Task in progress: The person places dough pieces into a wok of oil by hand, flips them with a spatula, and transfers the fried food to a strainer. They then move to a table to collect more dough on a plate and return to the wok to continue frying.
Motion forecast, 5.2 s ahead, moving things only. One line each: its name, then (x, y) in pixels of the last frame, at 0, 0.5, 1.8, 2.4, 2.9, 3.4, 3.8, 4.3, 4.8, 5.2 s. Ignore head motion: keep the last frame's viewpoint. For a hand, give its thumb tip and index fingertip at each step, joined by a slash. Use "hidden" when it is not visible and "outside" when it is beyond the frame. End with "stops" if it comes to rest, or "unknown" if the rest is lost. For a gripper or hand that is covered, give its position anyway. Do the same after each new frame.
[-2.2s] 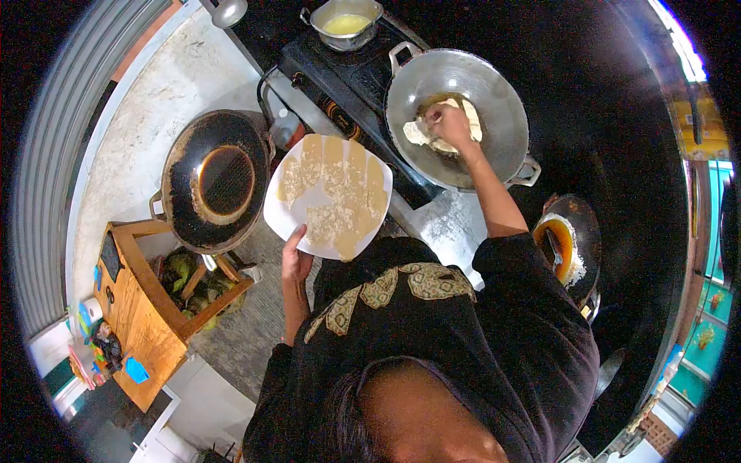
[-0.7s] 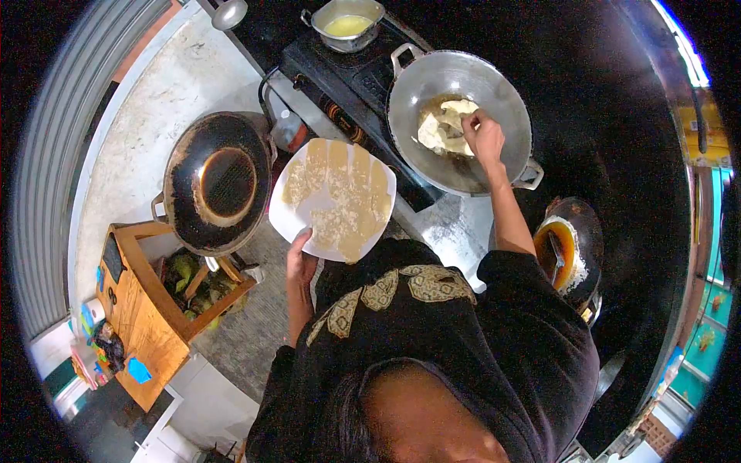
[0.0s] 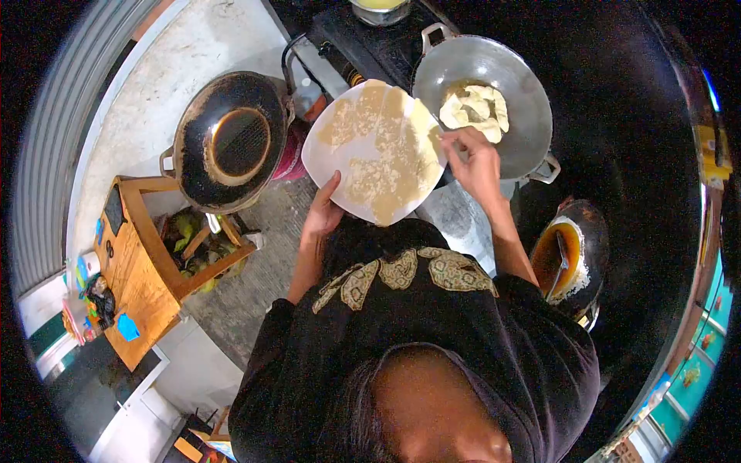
white square plate: (374, 152) (382, 167) (370, 163) (371, 164) (375, 160) (374, 159) (352, 156) (334, 160) (341, 156) (333, 167)
left hand: (334, 174)/(347, 165) (331, 168)/(345, 162) (330, 169)/(340, 166) (329, 169)/(339, 167) (330, 165)/(344, 163) (325, 163)/(343, 161) (301, 169)/(315, 162) (285, 172)/(300, 167) (294, 165)/(307, 161) (286, 179)/(299, 177)
right hand: (447, 142)/(450, 137) (403, 103)/(407, 79) (363, 104)/(368, 97) (366, 103)/(366, 94) (369, 112)/(368, 102) (383, 106)/(386, 95) (469, 62)/(470, 58) (466, 55)/(465, 52) (469, 60)/(469, 59) (468, 61)/(470, 61)

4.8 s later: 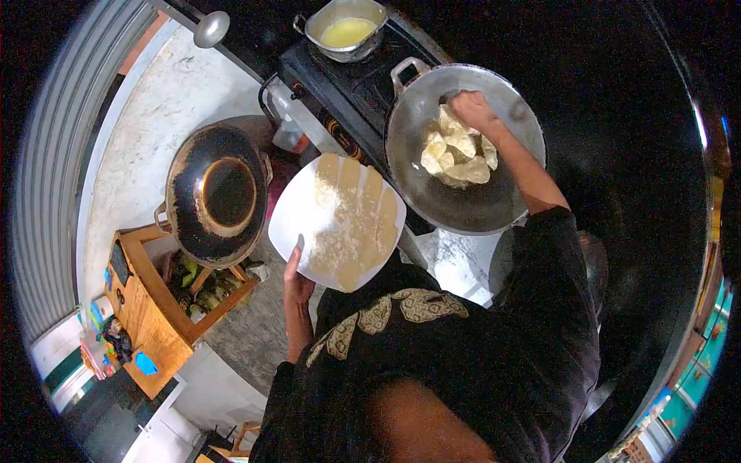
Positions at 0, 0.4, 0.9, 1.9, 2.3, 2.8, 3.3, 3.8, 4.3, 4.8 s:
white square plate: (337, 221) (329, 231) (320, 242) (183, 351) (166, 349) stops
left hand: (294, 246)/(305, 234) (289, 257)/(299, 246) (281, 274)/(291, 259) (185, 387)/(184, 369) (170, 378)/(171, 365) (176, 402)/(163, 393) (240, 429)/(253, 426) (398, 394)/(399, 387) (504, 404)/(498, 398) (511, 386)/(515, 395)
right hand: (458, 108)/(458, 106) (457, 108)/(460, 107) (468, 85)/(475, 88) (209, 332)/(207, 326) (181, 353)/(180, 347) (164, 379)/(158, 387) (327, 408)/(334, 401) (518, 419)/(522, 421) (539, 401)/(546, 402) (550, 390)/(553, 387)

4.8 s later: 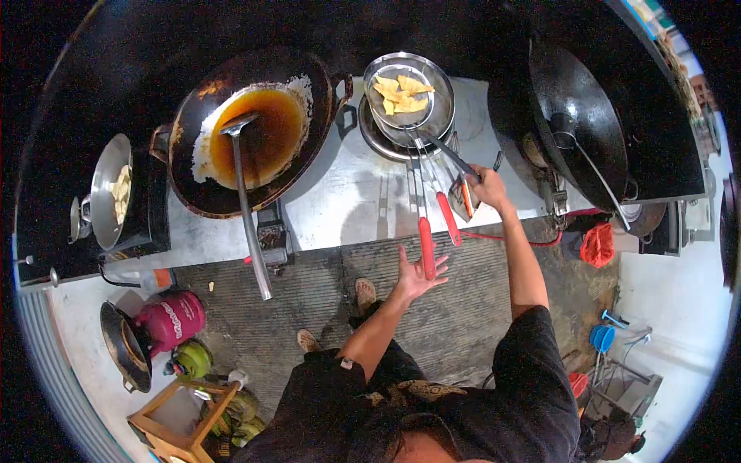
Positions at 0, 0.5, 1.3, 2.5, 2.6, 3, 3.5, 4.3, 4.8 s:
metal spatula with dark handle: (446, 149) (465, 134) (510, 138) (96, 232) (96, 235) (107, 221) (97, 194) (110, 205) (110, 200)
left hand: (398, 246)/(437, 244) (418, 241)/(442, 245) (412, 231)/(442, 235) (226, 365)/(231, 367) (221, 369)/(226, 371) (189, 349)/(192, 349) (204, 353)/(208, 351) (198, 357)/(205, 356) (201, 358)/(205, 357)
right hand: (467, 176)/(471, 167) (491, 150)/(501, 144) (555, 210)/(556, 206) (105, 245)/(100, 233) (101, 245)/(96, 235) (108, 235)/(106, 224) (104, 210)/(98, 200) (106, 216)/(111, 207) (110, 212)/(110, 202)

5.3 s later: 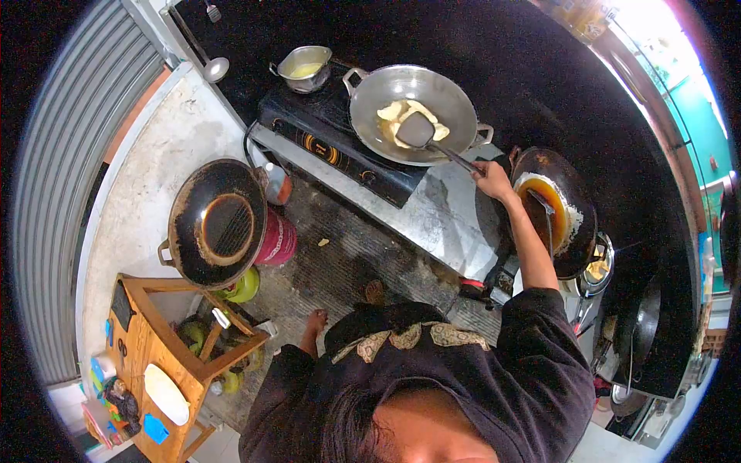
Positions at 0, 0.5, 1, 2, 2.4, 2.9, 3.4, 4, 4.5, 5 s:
metal spatula with dark handle: (440, 149) (449, 139) (441, 140) (429, 137) (431, 136) (446, 135) (438, 134) (426, 137) (422, 135) (439, 134)
right hand: (474, 173)/(476, 163) (475, 167)/(477, 158) (470, 162)/(472, 154) (473, 161)/(470, 151) (476, 166)/(472, 157) (476, 170)/(477, 161) (464, 170)/(468, 159) (465, 172)/(465, 160) (459, 171)/(460, 159) (463, 168)/(467, 160)

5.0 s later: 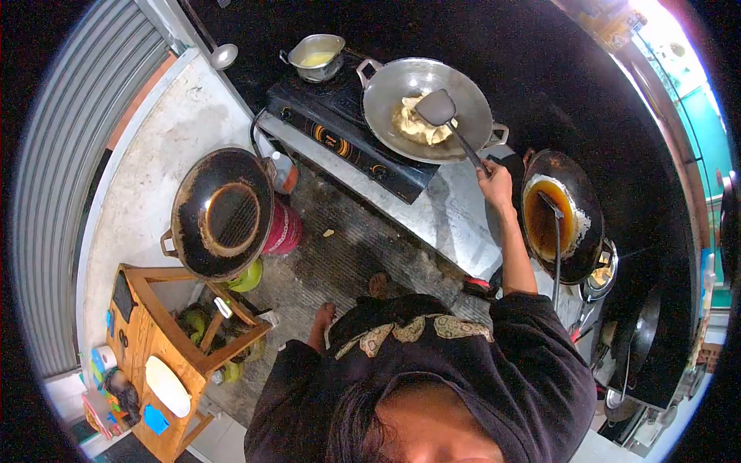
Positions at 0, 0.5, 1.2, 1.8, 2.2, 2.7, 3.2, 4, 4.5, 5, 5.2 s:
metal spatula with dark handle: (456, 133) (464, 131) (474, 119) (456, 137) (473, 134) (486, 122) (492, 106) (449, 119) (454, 124) (434, 131) (435, 136)
batch of flat dough pieces: (424, 120) (431, 119) (423, 120) (418, 124) (424, 119) (424, 119) (424, 119) (407, 97) (418, 112) (422, 117) (420, 120)
left hand: (333, 302)/(334, 304) (335, 303)/(336, 301) (331, 303)/(331, 302) (334, 302)/(336, 305) (338, 286)/(340, 289) (366, 173)/(383, 186) (366, 179)/(381, 178) (340, 294)/(345, 298) (336, 289)/(341, 293) (334, 301)/(342, 303) (335, 307)/(339, 311)
right hand: (479, 170)/(483, 162) (482, 163)/(485, 154) (487, 157)/(490, 145) (482, 174)/(483, 159) (498, 173)/(500, 161) (514, 164)/(516, 152) (526, 122)/(525, 114) (477, 140)/(477, 140) (488, 153)/(490, 146) (470, 170)/(467, 154) (471, 176)/(468, 157)

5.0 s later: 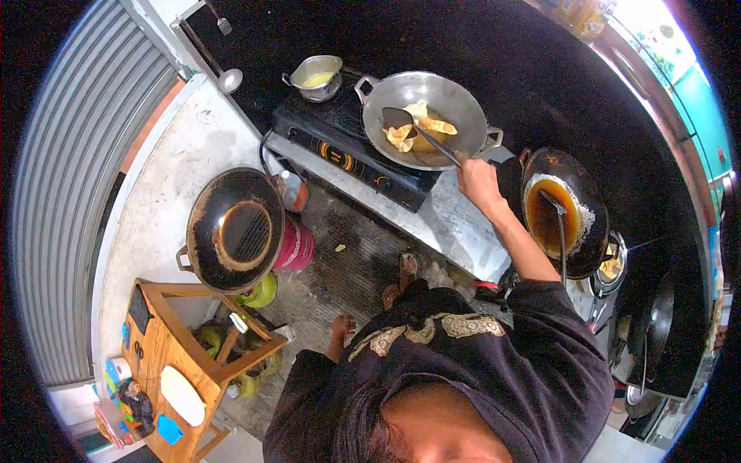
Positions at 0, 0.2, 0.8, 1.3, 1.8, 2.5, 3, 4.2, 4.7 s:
metal spatula with dark handle: (427, 138) (428, 143) (437, 143) (472, 139) (459, 133) (459, 130) (454, 145) (457, 122) (461, 113)
left hand: (347, 311)/(355, 313) (347, 317)/(352, 320) (353, 308)/(357, 312) (354, 298)/(359, 302) (354, 298)/(357, 300) (353, 298)/(359, 301) (354, 296)/(358, 300) (356, 283)/(360, 286) (355, 284)/(358, 288)
right hand: (464, 171)/(460, 157) (465, 177)/(461, 159) (476, 179)/(475, 164) (498, 171)/(500, 159) (490, 159)/(492, 151) (492, 164)/(495, 155) (489, 173)/(491, 163) (502, 157)/(499, 143) (488, 137)/(490, 130)

